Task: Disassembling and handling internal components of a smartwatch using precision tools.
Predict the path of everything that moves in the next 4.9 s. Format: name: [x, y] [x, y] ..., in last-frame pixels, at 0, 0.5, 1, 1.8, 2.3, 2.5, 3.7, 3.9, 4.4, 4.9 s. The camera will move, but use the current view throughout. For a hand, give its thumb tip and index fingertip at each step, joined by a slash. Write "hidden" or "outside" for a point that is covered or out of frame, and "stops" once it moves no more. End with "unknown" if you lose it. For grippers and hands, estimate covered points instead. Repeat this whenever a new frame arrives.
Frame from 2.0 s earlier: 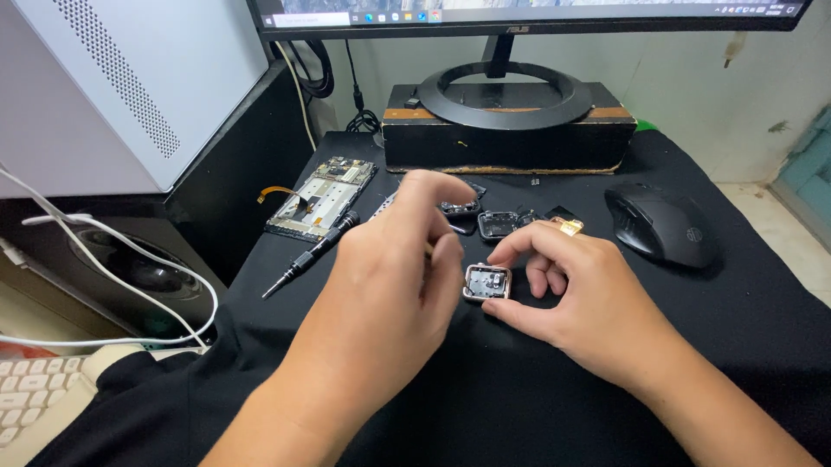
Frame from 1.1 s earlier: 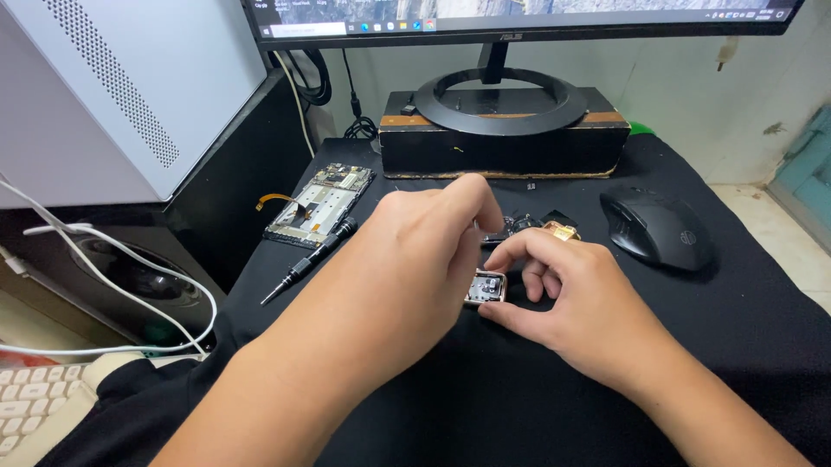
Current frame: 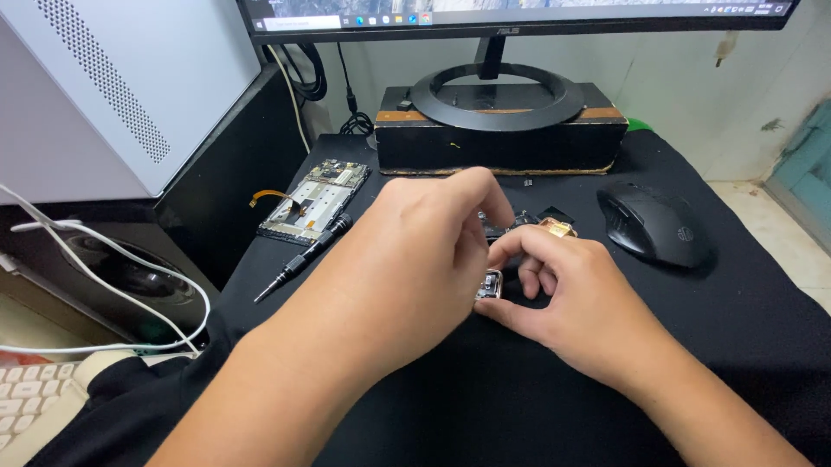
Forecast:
gold precision screwdriver: hidden hidden hidden hidden hidden hidden [308, 258] [309, 258] [327, 247] [405, 251]
left hand: [468, 239]/[492, 243] [469, 235]/[501, 246] [463, 231]/[497, 249] [447, 226]/[486, 221] [446, 234]/[490, 229] [444, 230]/[485, 224] [265, 215]/[292, 201] [265, 212]/[290, 201] [289, 203]/[306, 191] [378, 197]/[387, 199]
right hand: [480, 308]/[488, 275] [478, 309]/[489, 276] [480, 309]/[486, 273] [481, 307]/[485, 277] [479, 309]/[486, 277] [479, 306]/[485, 279] [482, 302]/[467, 291] [481, 301]/[468, 292] [482, 294]/[473, 278] [482, 294]/[473, 276]

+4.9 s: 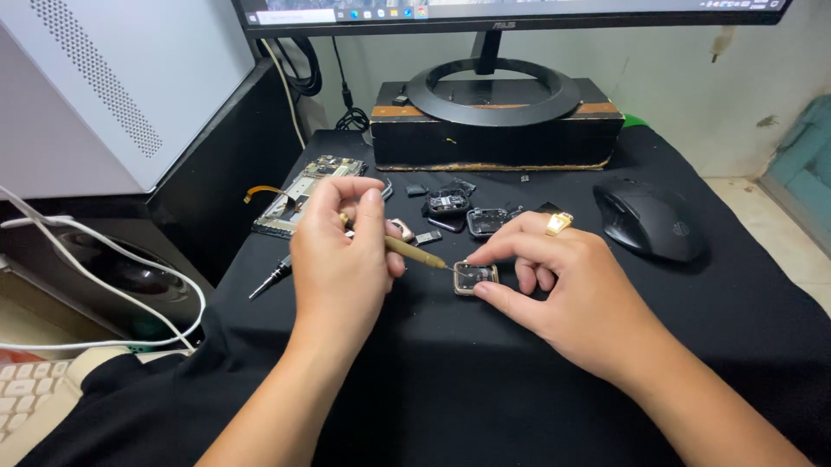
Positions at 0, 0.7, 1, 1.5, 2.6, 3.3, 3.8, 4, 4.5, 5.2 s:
gold precision screwdriver: [400, 246] [408, 248] [408, 247] [408, 247] [406, 246] [449, 252] [456, 260] [460, 261] hidden hidden
rose-gold smartwatch frame with internals: [475, 278] [473, 277] [473, 277] [474, 277] [476, 278] [478, 279] [478, 279] [479, 279] [496, 284] [494, 280]
left hand: [373, 192]/[382, 194] [387, 193]/[397, 198] [390, 192]/[400, 197] [388, 193]/[397, 196] [380, 192]/[391, 191] [445, 178]/[454, 176] [459, 187]/[466, 179] [459, 190]/[471, 180] [491, 218]/[519, 223] [496, 214]/[509, 225]
right hand: [478, 289]/[469, 271] [476, 289]/[478, 295] [477, 289]/[482, 297] [478, 289]/[485, 295] [474, 306]/[479, 267] [477, 303]/[482, 260] [476, 302]/[482, 260] [479, 303]/[482, 259] [481, 297]/[505, 277] [483, 295]/[512, 279]

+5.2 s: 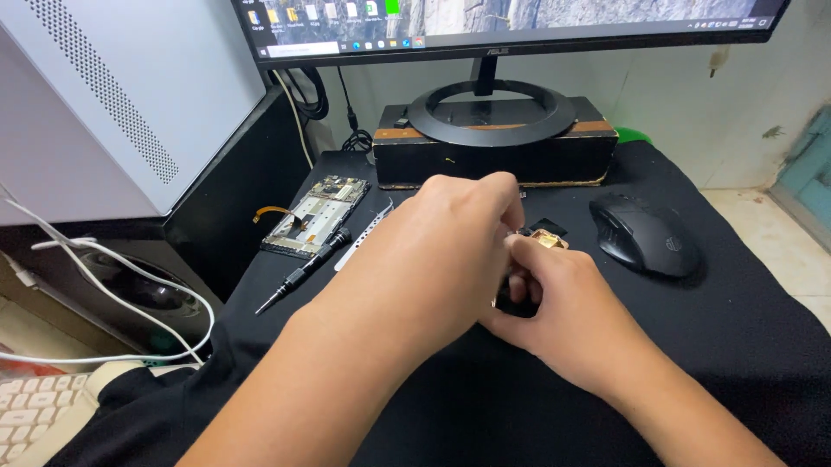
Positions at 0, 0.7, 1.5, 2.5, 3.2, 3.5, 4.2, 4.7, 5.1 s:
gold precision screwdriver: hidden hidden hidden hidden hidden hidden [318, 259] [327, 251] [415, 256]
rose-gold smartwatch frame with internals: [489, 296] [487, 292] [484, 292] [484, 293] [477, 293] [473, 293] stops
left hand: [482, 234]/[497, 244] [472, 243]/[495, 251] [490, 241]/[497, 253] [456, 238]/[485, 238] [470, 252]/[493, 252] [356, 208]/[386, 188] [294, 234]/[316, 216] [304, 221]/[323, 205] [389, 235]/[405, 208]
right hand: [479, 310]/[506, 295] [472, 314]/[483, 283] [471, 312]/[481, 284] [475, 315]/[482, 290] [471, 313]/[476, 310] [471, 313]/[465, 312] [470, 313]/[470, 299] [476, 298]/[468, 283] [475, 299]/[472, 280]

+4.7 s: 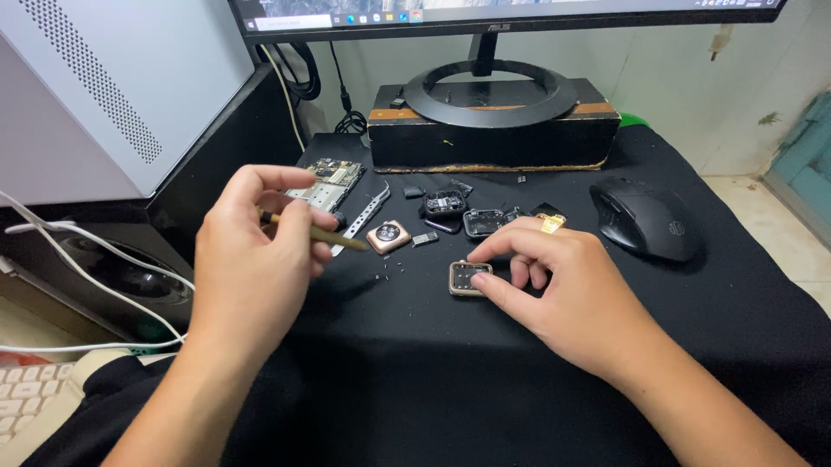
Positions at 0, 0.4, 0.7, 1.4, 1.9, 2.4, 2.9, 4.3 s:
gold precision screwdriver: [322, 235] [413, 240] [415, 250] [414, 252] [414, 254] [412, 252] [401, 251] hidden
left hand: [296, 203]/[317, 186] [387, 218]/[404, 190] [391, 222]/[406, 199] [394, 238]/[409, 202] [390, 238]/[406, 202] [393, 237]/[406, 202] [381, 223]/[393, 201] [449, 242]/[474, 215]
right hand: [476, 283]/[468, 268] [475, 284]/[473, 265] [478, 283]/[477, 273] [481, 280]/[489, 285] [480, 279]/[486, 285] [467, 298]/[478, 264] [478, 300]/[486, 263] [482, 296]/[489, 259]

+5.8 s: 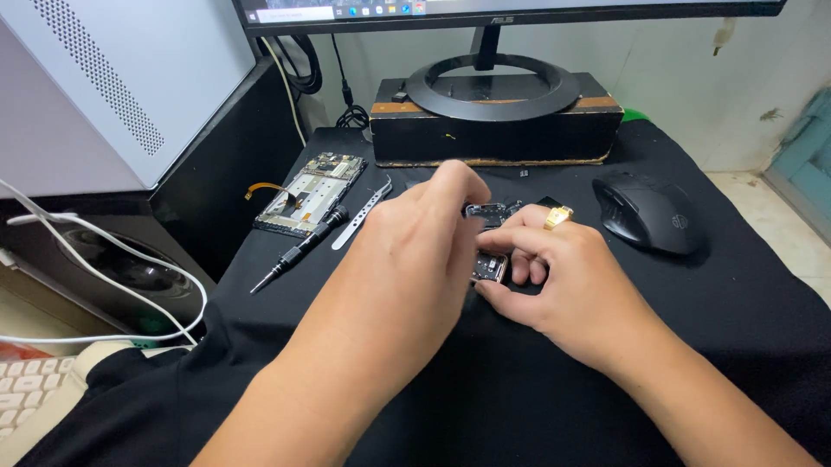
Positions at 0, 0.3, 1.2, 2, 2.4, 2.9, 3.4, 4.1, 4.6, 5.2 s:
gold precision screwdriver: hidden hidden hidden hidden hidden hidden hidden hidden [397, 206] [359, 225]
rose-gold smartwatch frame with internals: [488, 269] [485, 267] [492, 267] [492, 266] [496, 266] [493, 267] [496, 267] [482, 265] [472, 263] [440, 228]
left hand: [464, 222]/[473, 214] [459, 219]/[468, 209] [458, 218]/[472, 213] [457, 219]/[476, 208] [458, 243]/[503, 200] [459, 239]/[495, 192] [452, 251]/[496, 206] [465, 246]/[515, 227] [393, 199]/[416, 164] [349, 211]/[346, 186]
right hand: [484, 286]/[471, 254] [484, 286]/[469, 254] [483, 287]/[470, 260] [481, 286]/[472, 259] [481, 285]/[474, 260] [476, 284]/[469, 255] [487, 287]/[476, 249] [498, 294]/[484, 248] [486, 282]/[470, 269] [466, 249]/[439, 237]

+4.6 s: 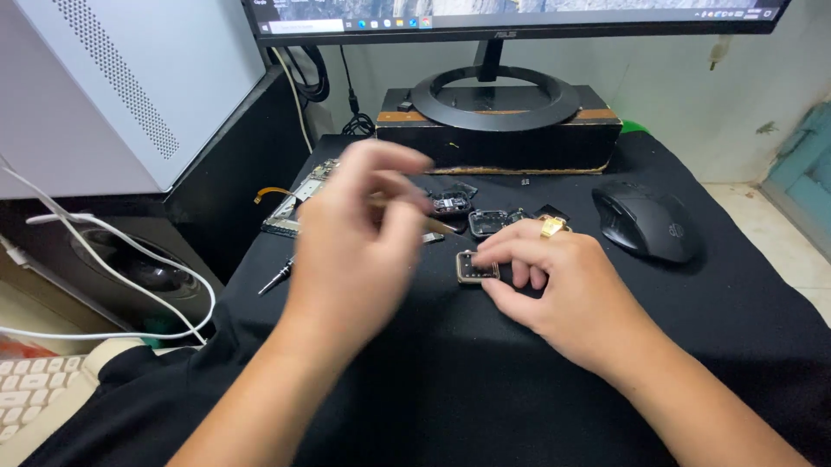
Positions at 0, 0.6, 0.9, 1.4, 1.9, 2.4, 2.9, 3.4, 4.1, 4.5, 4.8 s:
gold precision screwdriver: [405, 211] [367, 229] [368, 229] [366, 232] [400, 321] [370, 290] [347, 228] [355, 232] [371, 225] stops
rose-gold smartwatch frame with internals: [476, 267] [445, 233] stops
dark gray smartwatch casing: [490, 223] [490, 223] [490, 223] [493, 242] [487, 249] [511, 254] [499, 265] [494, 266] [490, 252] [485, 258] [486, 259]
left hand: [402, 204]/[424, 172] [358, 216]/[354, 191] [356, 220]/[353, 191] [356, 217]/[354, 193] [426, 224]/[431, 235] [360, 192]/[356, 199] [340, 205]/[320, 195] [347, 214]/[330, 196] [355, 203]/[344, 197] [360, 208]/[350, 201] [363, 209]/[351, 201]
right hand: [489, 286]/[473, 274] [470, 255]/[443, 243] [480, 252]/[473, 190] [513, 240]/[481, 202] [477, 271]/[481, 234] [542, 203]/[485, 205] [512, 223]/[465, 226] [500, 228]/[457, 238] [438, 244]/[430, 229] [436, 247]/[430, 249] [439, 247]/[435, 250]

